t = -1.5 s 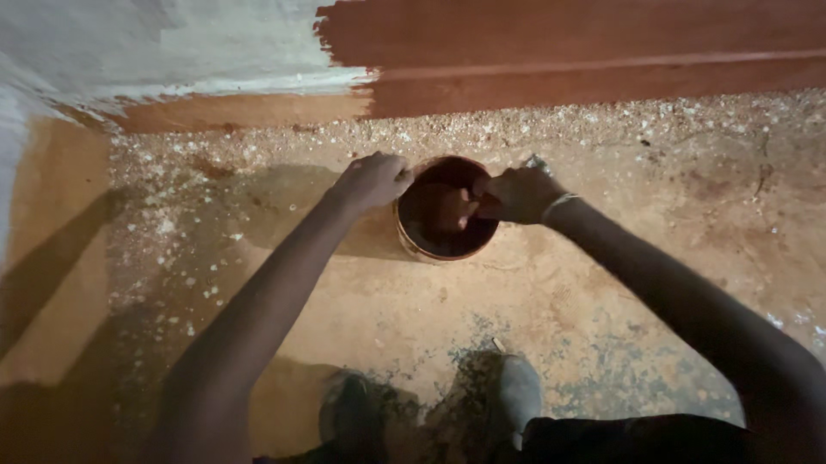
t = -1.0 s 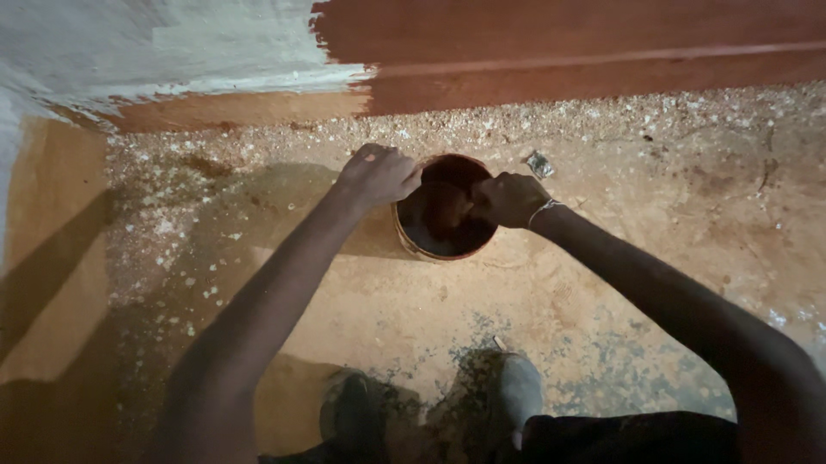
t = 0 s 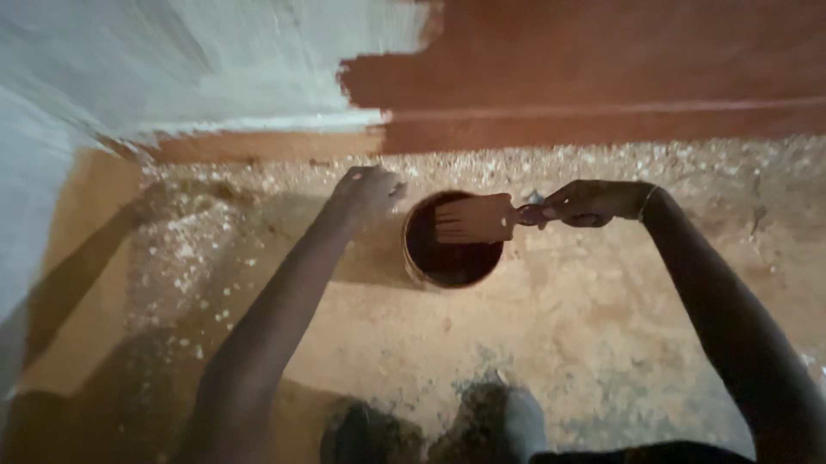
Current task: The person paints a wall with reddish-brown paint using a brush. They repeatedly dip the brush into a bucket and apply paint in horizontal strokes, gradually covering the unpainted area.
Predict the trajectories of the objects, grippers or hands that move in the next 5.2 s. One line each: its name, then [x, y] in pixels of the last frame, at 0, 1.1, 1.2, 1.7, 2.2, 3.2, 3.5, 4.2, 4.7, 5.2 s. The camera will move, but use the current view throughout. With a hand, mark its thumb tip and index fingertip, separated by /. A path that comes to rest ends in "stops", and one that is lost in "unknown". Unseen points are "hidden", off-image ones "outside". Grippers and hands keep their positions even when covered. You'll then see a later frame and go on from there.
wide flat paintbrush: [512, 217] [380, 125] [381, 122] [382, 128] [443, 108] [486, 118] [365, 117] [380, 132] [363, 148] [402, 136]
left hand: [403, 187]/[390, 192] [335, 138]/[330, 134] [332, 138]/[327, 132] [335, 147]/[338, 135] [336, 150]/[337, 145] [338, 144]/[339, 135] [353, 147]/[354, 139] [342, 163]/[336, 159] stops
right hand: [544, 214]/[541, 230] [398, 171]/[405, 155] [402, 165]/[408, 152] [392, 163]/[398, 156] [431, 151]/[436, 154] [451, 152]/[470, 141] [393, 162]/[395, 153] [403, 174]/[407, 159] [393, 179]/[388, 176] [410, 165]/[405, 167]

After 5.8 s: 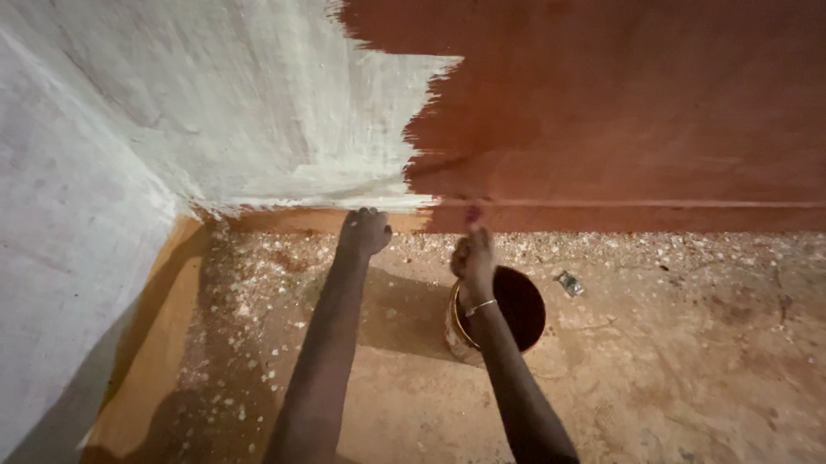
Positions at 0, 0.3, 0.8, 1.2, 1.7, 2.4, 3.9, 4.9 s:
wide flat paintbrush: [474, 209] [468, 202] [427, 208] [460, 206] [582, 215] [541, 186] [419, 216] [496, 215]
left hand: [386, 228]/[379, 224] [382, 228]/[376, 224] [386, 230]/[380, 229] [384, 228]/[376, 225] [386, 224]/[377, 220] [398, 225]/[395, 221] [399, 231]/[396, 225] [392, 236]/[388, 227]
right hand: [473, 228]/[471, 225] [473, 227]/[471, 233] [449, 235]/[448, 236] [461, 235]/[464, 230] [549, 227]/[562, 227] [515, 212]/[519, 211] [454, 243]/[458, 228] [475, 242]/[489, 231]

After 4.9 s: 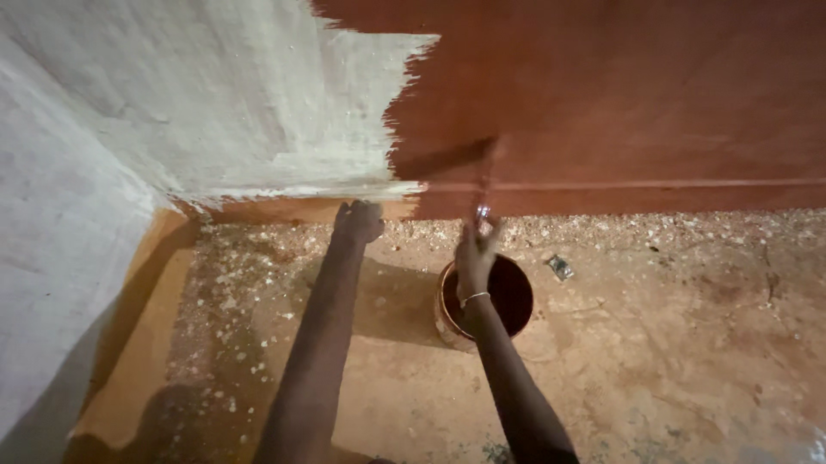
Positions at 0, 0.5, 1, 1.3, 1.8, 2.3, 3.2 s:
wide flat paintbrush: [483, 200] [516, 203] [528, 181] [486, 175] [570, 179] [564, 161] [477, 185]
left hand: [380, 223]/[376, 215] [376, 222]/[370, 215] [387, 202]/[388, 195] [417, 202]/[419, 191] [406, 202]/[414, 186] [407, 206]/[404, 207] [420, 214]/[418, 210]
right hand: [463, 228]/[477, 216] [485, 221]/[500, 217] [520, 209]/[527, 202] [489, 212]/[496, 198] [534, 196]/[537, 195] [534, 190]/[546, 183] [488, 224]/[500, 207]

